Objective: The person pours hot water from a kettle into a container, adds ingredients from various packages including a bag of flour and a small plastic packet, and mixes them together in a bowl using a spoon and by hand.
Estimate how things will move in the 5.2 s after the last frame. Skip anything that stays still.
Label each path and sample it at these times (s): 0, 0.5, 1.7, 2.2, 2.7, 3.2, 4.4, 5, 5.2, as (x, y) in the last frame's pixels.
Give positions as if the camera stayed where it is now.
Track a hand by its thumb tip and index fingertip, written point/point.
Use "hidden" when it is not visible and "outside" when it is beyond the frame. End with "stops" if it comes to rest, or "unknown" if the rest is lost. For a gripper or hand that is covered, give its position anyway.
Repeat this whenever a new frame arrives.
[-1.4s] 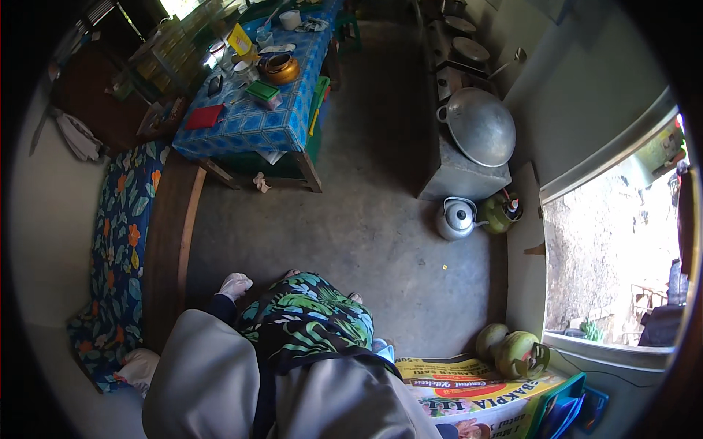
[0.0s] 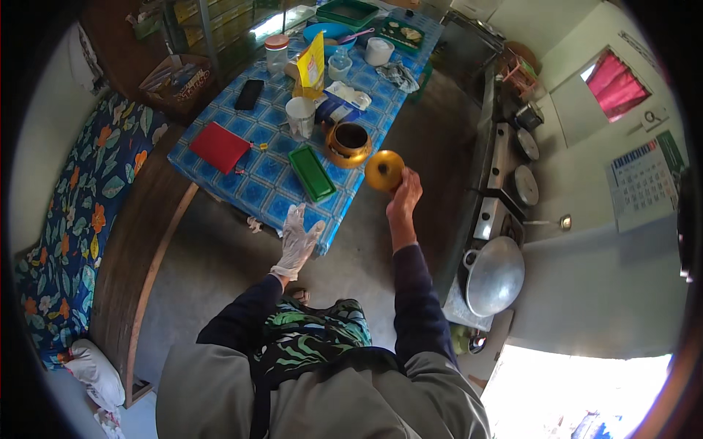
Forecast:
gold kettle lid: (383, 170) (350, 143) (356, 138) stops
small green-lidded rectangular box: (312, 172) (306, 165) (265, 110) (269, 103) stops
left hand: (324, 227)/(300, 206) (334, 189)/(301, 166) (280, 137)/(261, 115) (273, 150)/(262, 146) (298, 188)/(294, 180) (282, 305)/(279, 296) (267, 390)/(264, 393) (294, 391)/(291, 392) (309, 396)/(307, 397)
right hand: (408, 170)/(400, 170) (363, 131)/(363, 131) (317, 120)/(311, 109) (424, 172)/(423, 166) (425, 357)/(426, 355) outside outside outside outside

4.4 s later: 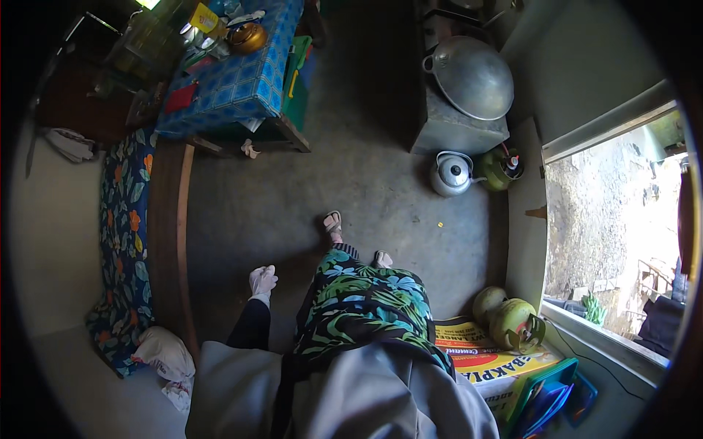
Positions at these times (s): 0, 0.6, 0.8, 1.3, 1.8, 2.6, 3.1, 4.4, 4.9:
small clear jar: hidden hidden hidden hidden (364, 68) (480, 101) hidden (256, 8) (251, 9)
small orange lid: hidden hidden hidden hidden (403, 73) (489, 138) (603, 203) hidden hidden
left hand: (272, 265)/(271, 270) (290, 249)/(289, 254) (301, 246)/(302, 251) (399, 176)/(406, 170) (349, 67)/(367, 70) (472, 93)/(477, 101) (415, 89)/(418, 97) (269, 15)/(268, 22) (260, 8)/(259, 15)
right hand: (460, 343)/(472, 337) (466, 342)/(476, 337) (470, 340)/(480, 333) (447, 215)/(451, 193) (379, 59)/(380, 47) (497, 113)/(499, 108) (609, 184)/(601, 176) (258, 16)/(256, 7) (263, 13)/(261, 11)

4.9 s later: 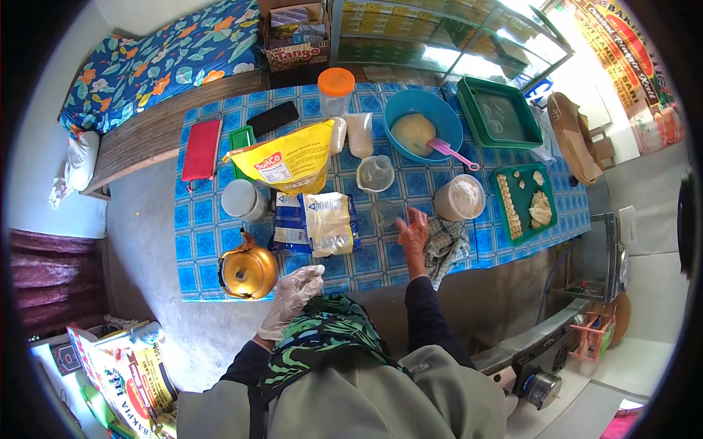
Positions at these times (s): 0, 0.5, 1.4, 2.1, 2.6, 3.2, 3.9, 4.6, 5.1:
small plastic bag of sugar: (337, 135) (337, 135) (346, 119) (317, 233) (323, 235) (326, 233) (358, 268) (355, 280) (350, 275)
left hand: (320, 282)/(320, 269) (310, 268)/(307, 257) (310, 249)/(309, 238) (333, 243)/(319, 220) (339, 250)/(323, 220) (338, 249)/(336, 224) (368, 278)/(364, 258) (368, 286)/(358, 267) (345, 276)/(347, 274)
right hand: (394, 220)/(404, 210) (356, 123)/(359, 119) (344, 131)/(357, 110) (338, 237)/(334, 225) (329, 229)/(334, 223) (335, 237)/(332, 233) (369, 271)/(365, 266) (362, 274)/(363, 269) (356, 272)/(353, 267)

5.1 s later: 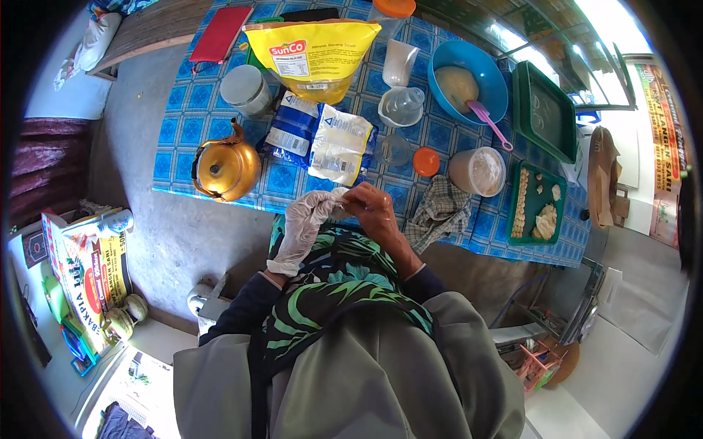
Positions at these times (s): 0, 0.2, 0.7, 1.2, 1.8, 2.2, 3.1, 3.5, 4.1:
small plastic bag of sugar: (338, 204) (343, 203) (337, 203) (335, 204) (340, 204) (343, 197) (339, 188) (336, 184) hidden
tall clear plastic jar: (388, 21) (388, 21) (388, 21) (388, 21) (388, 21) (388, 21) (387, 16) (445, 61) (396, 197)
large orange lid: (394, 5) (394, 5) (394, 5) (394, 5) (394, 5) (394, 5) outside (495, 51) (440, 202)
left hand: (333, 204)/(336, 202) (326, 198)/(331, 197) (334, 206)/(328, 203) (329, 212)/(325, 209) (333, 213)/(332, 210) (342, 201)/(334, 202) (339, 188)/(336, 187) (336, 157)/(335, 154) (379, 209)/(379, 146)
right hand: (346, 204)/(345, 197) (352, 198)/(356, 191) (345, 204)/(345, 196) (341, 201)/(340, 197) (351, 189)/(350, 188) (397, 196)/(396, 189) (382, 6)/outside (467, 73)/(493, 24) (412, 224)/(461, 166)

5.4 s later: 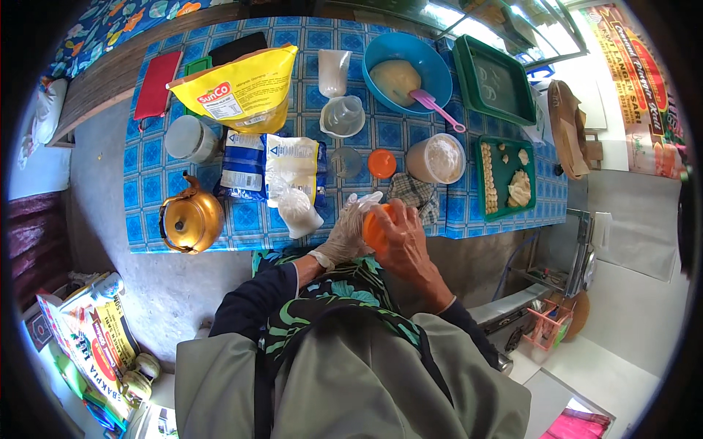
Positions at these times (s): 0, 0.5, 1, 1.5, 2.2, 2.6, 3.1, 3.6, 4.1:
small plastic bag of sugar: (299, 213) (299, 213) (299, 213) (299, 213) (301, 214) (340, 253) (406, 273) (407, 281) (409, 281)
large orange lid: (380, 227) (397, 145) (378, 136) stops
small white plastic spoon: hidden (371, 217) (371, 217) (369, 211) (364, 263) hidden hidden hidden hidden
left hand: (379, 243)/(380, 201) (371, 251)/(360, 193) (346, 260)/(345, 232) (298, 240)/(294, 234) (292, 197)/(297, 191) (323, 218)/(336, 218) (394, 234)/(405, 234) (417, 258)/(415, 246) (405, 251)/(410, 245)
right hand: (376, 243)/(384, 203) (405, 144)/(399, 127) (397, 196)/(397, 184) (378, 229)/(367, 225) (360, 271)/(358, 267) (343, 300)/(360, 248) (405, 288)/(411, 270) (405, 298)/(411, 274) (406, 298)/(417, 270)

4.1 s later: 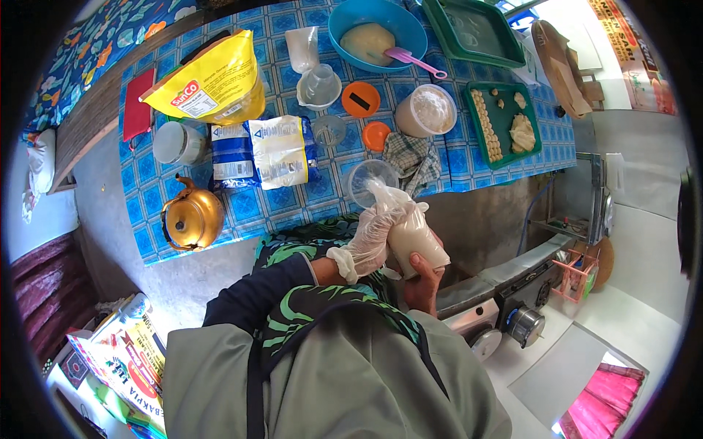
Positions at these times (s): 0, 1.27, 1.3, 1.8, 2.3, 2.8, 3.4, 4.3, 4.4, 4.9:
small plastic bag of sugar: (415, 239) (410, 236) (410, 236) (410, 237) (406, 237) (411, 224) (265, 179) hidden hidden hidden
tall clear plastic jar: (372, 182) (372, 182) (372, 182) (372, 182) (372, 182) (372, 182) (372, 182) (299, 0) outside (265, 51)
small white plastic spoon: hidden hidden hidden hidden hidden hidden hidden (364, 18) outside (290, 49)
left hand: (405, 207)/(410, 202) (401, 202)/(404, 200) (401, 202)/(404, 200) (401, 200)/(406, 200) (407, 215)/(408, 209) (408, 233)/(409, 215) (272, 190)/(281, 182) (275, 203)/(279, 200) (275, 204)/(279, 202) (269, 202)/(276, 201)
right hand: (415, 258)/(424, 227) (412, 257)/(417, 226) (413, 257)/(417, 226) (412, 259)/(418, 225) (412, 257)/(403, 226) (411, 251)/(391, 210) (306, 229)/(310, 209) (341, 22)/(350, 17) (311, 7)/(318, 3) (290, 55)/(286, 44)

